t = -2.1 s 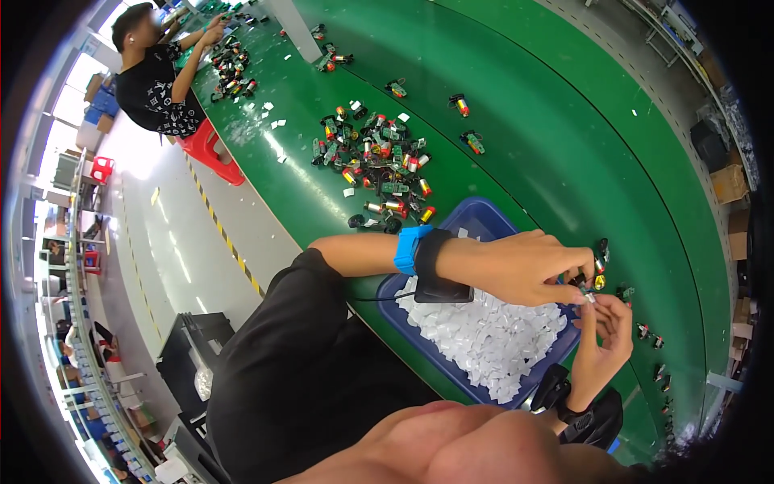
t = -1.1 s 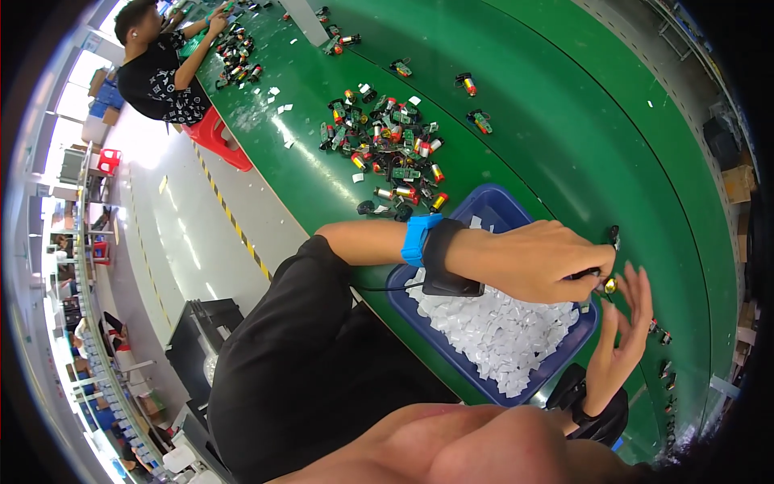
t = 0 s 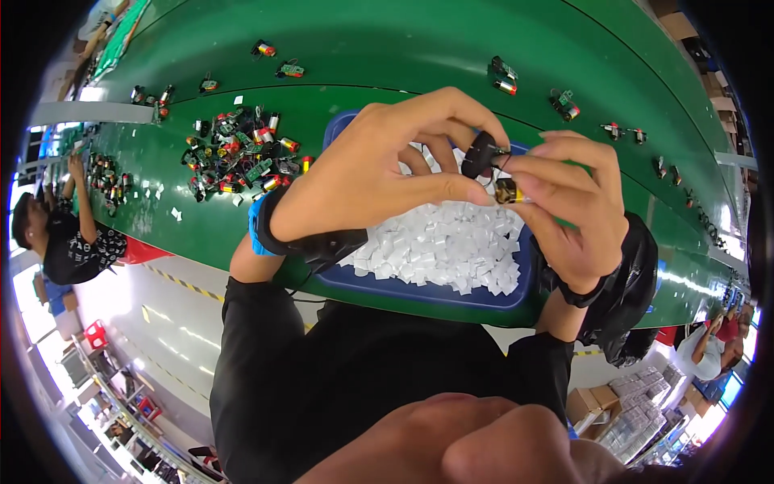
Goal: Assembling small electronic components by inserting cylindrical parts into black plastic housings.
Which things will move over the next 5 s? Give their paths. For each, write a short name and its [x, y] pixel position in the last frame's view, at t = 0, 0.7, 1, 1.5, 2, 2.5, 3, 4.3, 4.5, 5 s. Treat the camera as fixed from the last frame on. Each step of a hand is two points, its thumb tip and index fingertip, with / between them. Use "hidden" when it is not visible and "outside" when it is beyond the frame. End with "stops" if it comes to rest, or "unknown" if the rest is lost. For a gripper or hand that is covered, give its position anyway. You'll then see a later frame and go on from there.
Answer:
battery, circuit board and black housing assembly: [493, 169] [487, 156] [484, 127] [480, 151] [461, 111] [355, 47] stops
battery, circuit board and black housing assembly: [503, 75] [503, 75] [503, 75] [503, 75] [503, 75] [503, 75] [497, 116] [466, 122] [478, 146] [490, 154]
left hand: [477, 195]/[490, 136] [483, 178]/[510, 148] [490, 153]/[504, 115] [467, 160]/[495, 120] [468, 132]/[482, 97] [468, 46]/[451, 30] [483, 108]/[482, 87] [470, 130]/[466, 128] [476, 148]/[473, 143] [468, 146]/[476, 137]
right hand: [508, 189]/[521, 172] [508, 173]/[519, 159] [514, 178]/[539, 150] [511, 167]/[506, 147] [488, 146]/[486, 128] [463, 174]/[466, 150] [526, 122]/[532, 104] [511, 154]/[510, 131] [497, 154]/[497, 127] [490, 163]/[505, 138]

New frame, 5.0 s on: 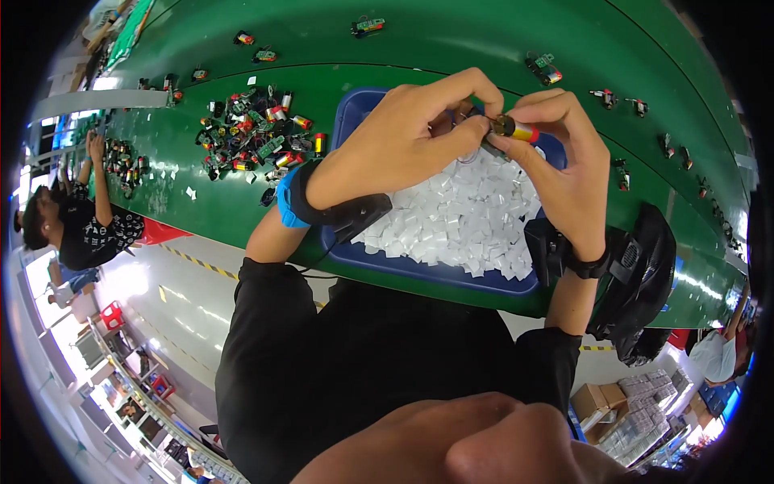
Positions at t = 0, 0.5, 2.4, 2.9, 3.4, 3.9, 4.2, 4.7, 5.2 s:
battery, circuit board and black housing assembly: [498, 127] [486, 126] [465, 129] [469, 133] [486, 132] [485, 141] [482, 134] [520, 109] [531, 133]
left hand: [477, 120]/[485, 110] [480, 125]/[502, 104] [507, 159]/[504, 111] [510, 163]/[512, 128] [499, 178]/[490, 120] [503, 188]/[487, 127] [487, 170]/[492, 114] [481, 130]/[490, 84] [491, 146]/[499, 94]
right hand: [500, 137]/[515, 112] [505, 152]/[511, 135] [520, 142]/[531, 123] [525, 144]/[528, 127] [506, 150]/[527, 125] [511, 161]/[536, 128] [520, 147]/[526, 137] [508, 157]/[532, 125] [514, 150]/[525, 127]

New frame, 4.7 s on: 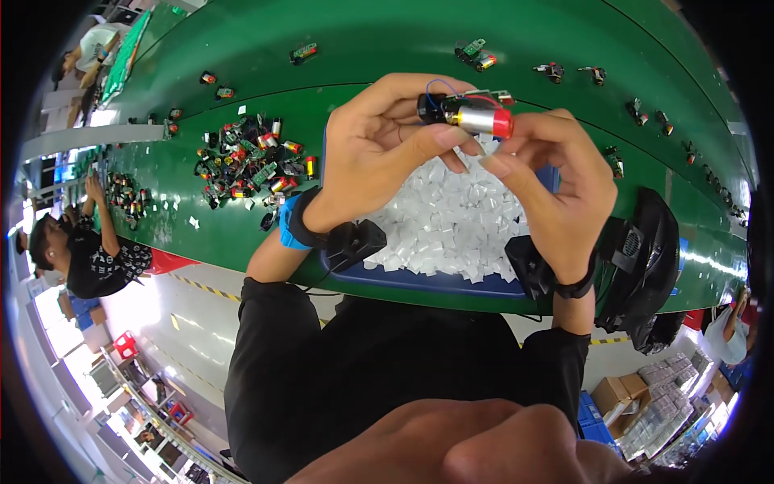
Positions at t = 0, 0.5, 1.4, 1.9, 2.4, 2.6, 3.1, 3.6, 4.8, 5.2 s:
battery, circuit board and black housing assembly: [467, 114] [484, 135] [406, 38] [343, 59] stops
battery, circuit board and black housing assembly: [475, 54] [475, 54] [475, 54] [460, 52] [464, 160] [473, 161] [452, 165] [451, 166] [456, 200] [436, 207]
left hand: [455, 137]/[459, 90] [468, 152]/[468, 99] [413, 40]/[405, 35] [456, 60]/[442, 43] [452, 161]/[451, 158] [442, 167]/[445, 145] [449, 182]/[451, 172] [448, 178]/[441, 156] [437, 202]/[448, 197] [439, 177]/[457, 174]
right hand: [488, 161]/[507, 125] [491, 153]/[499, 128] [529, 97]/[516, 79] [557, 100]/[550, 75] [486, 165]/[489, 147] [487, 180]/[494, 167] [469, 193]/[473, 180] [486, 173]/[500, 145] [466, 207]/[470, 189] [454, 215]/[452, 214]

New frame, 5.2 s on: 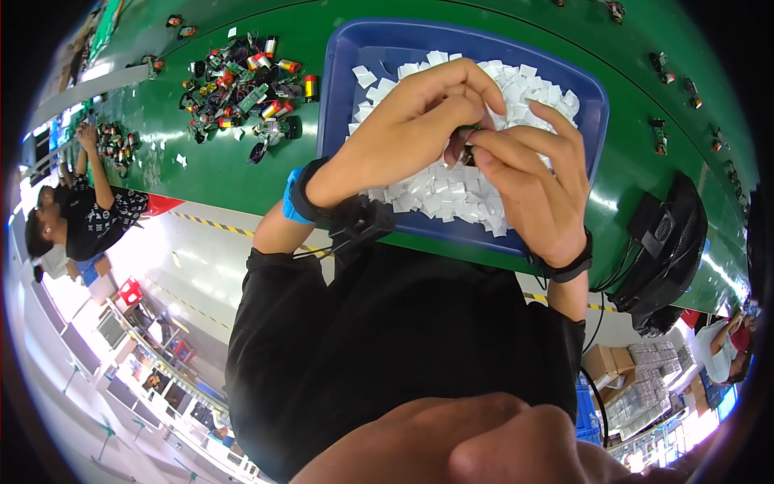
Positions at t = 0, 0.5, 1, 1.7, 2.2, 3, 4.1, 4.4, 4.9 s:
battery, circuit board and black housing assembly: [469, 145] [487, 124] [509, 123] [517, 125] [562, 119] hidden outside stops
battery, circuit board and black housing assembly: [574, 6] [574, 6] [574, 6] [574, 6] [574, 6] outside [499, 96] [503, 98] [514, 121]
left hand: [472, 108]/[495, 108] [479, 136]/[503, 111] [489, 141]/[500, 94] [493, 136]/[510, 101] [507, 108]/[525, 82] outside [493, 115]/[482, 101] [504, 128]/[484, 109] [501, 137]/[496, 118]
right hand: [486, 156]/[488, 156] [509, 142]/[512, 137] [507, 162]/[528, 134] [518, 136]/[508, 119] [523, 131]/[511, 112] [556, 111]/[555, 84] [509, 143]/[517, 131] [510, 139]/[523, 130] [549, 118]/[549, 90]

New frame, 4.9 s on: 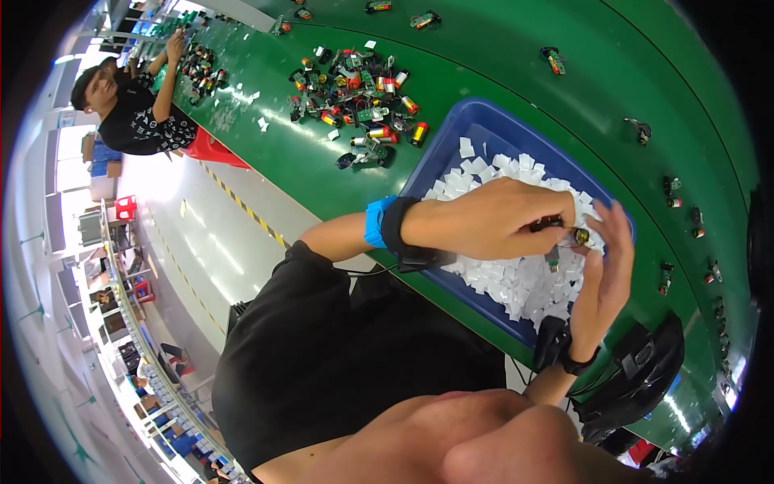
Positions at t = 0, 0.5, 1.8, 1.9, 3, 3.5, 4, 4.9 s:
battery, circuit board and black housing assembly: [564, 232] [559, 248] [556, 235] [556, 232] [568, 231] [565, 241] [578, 122] hidden
battery, circuit board and black housing assembly: [641, 131] [641, 131] [641, 131] [641, 131] [641, 131] [641, 131] [641, 131] [597, 235]
left hand: [556, 240]/[558, 226] [544, 264]/[554, 245] [552, 254]/[567, 236] [555, 255]/[568, 237] [550, 235]/[574, 214] [546, 244]/[575, 229] [578, 139]/[583, 111] [575, 233]/[598, 208]
right hand: [592, 239]/[599, 218] [557, 261]/[577, 245] [565, 250]/[575, 247] [563, 252]/[572, 247] [556, 249]/[571, 234] [558, 252]/[557, 237] [566, 245]/[570, 215] [583, 240]/[594, 217]

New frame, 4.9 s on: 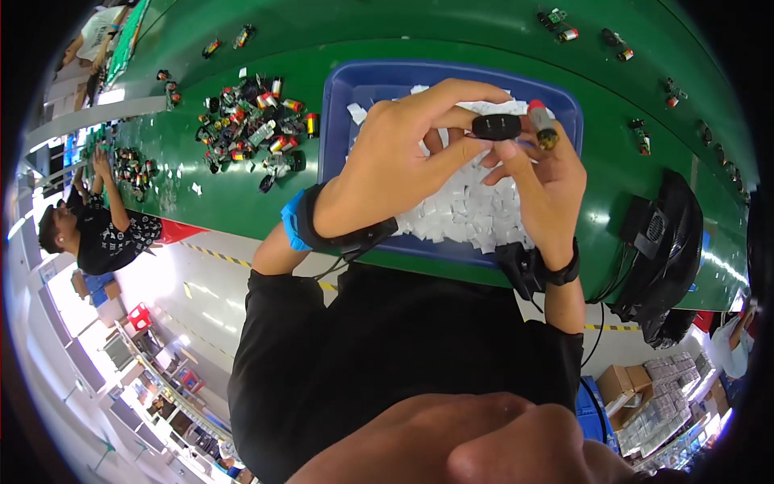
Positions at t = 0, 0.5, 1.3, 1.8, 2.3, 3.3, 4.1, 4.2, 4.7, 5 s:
battery, circuit board and black housing assembly: [514, 126] [515, 154] [472, 136] [476, 147] [468, 156] [471, 129] [478, 136] [475, 97] [308, 2] [308, 2]
battery, circuit board and black housing assembly: [558, 25] [558, 25] [558, 25] [558, 25] [558, 25] [558, 25] [558, 25] [558, 25] [558, 25] [500, 16]
left hand: [484, 137]/[496, 98] [465, 160]/[489, 134] [456, 134]/[466, 126] [457, 159]/[465, 138] [455, 169]/[478, 137] [464, 146]/[478, 111] [473, 146]/[486, 119] [472, 106]/[481, 77] outside [501, 9]/outside
right hand: [504, 139]/[507, 110] [510, 154]/[520, 135] [502, 143]/[504, 115] [490, 165]/[496, 137] [482, 183]/[493, 161] [496, 165]/[515, 140] [500, 153]/[485, 132] [501, 149]/[487, 123] [498, 147]/[490, 125] [515, 137]/[513, 116]

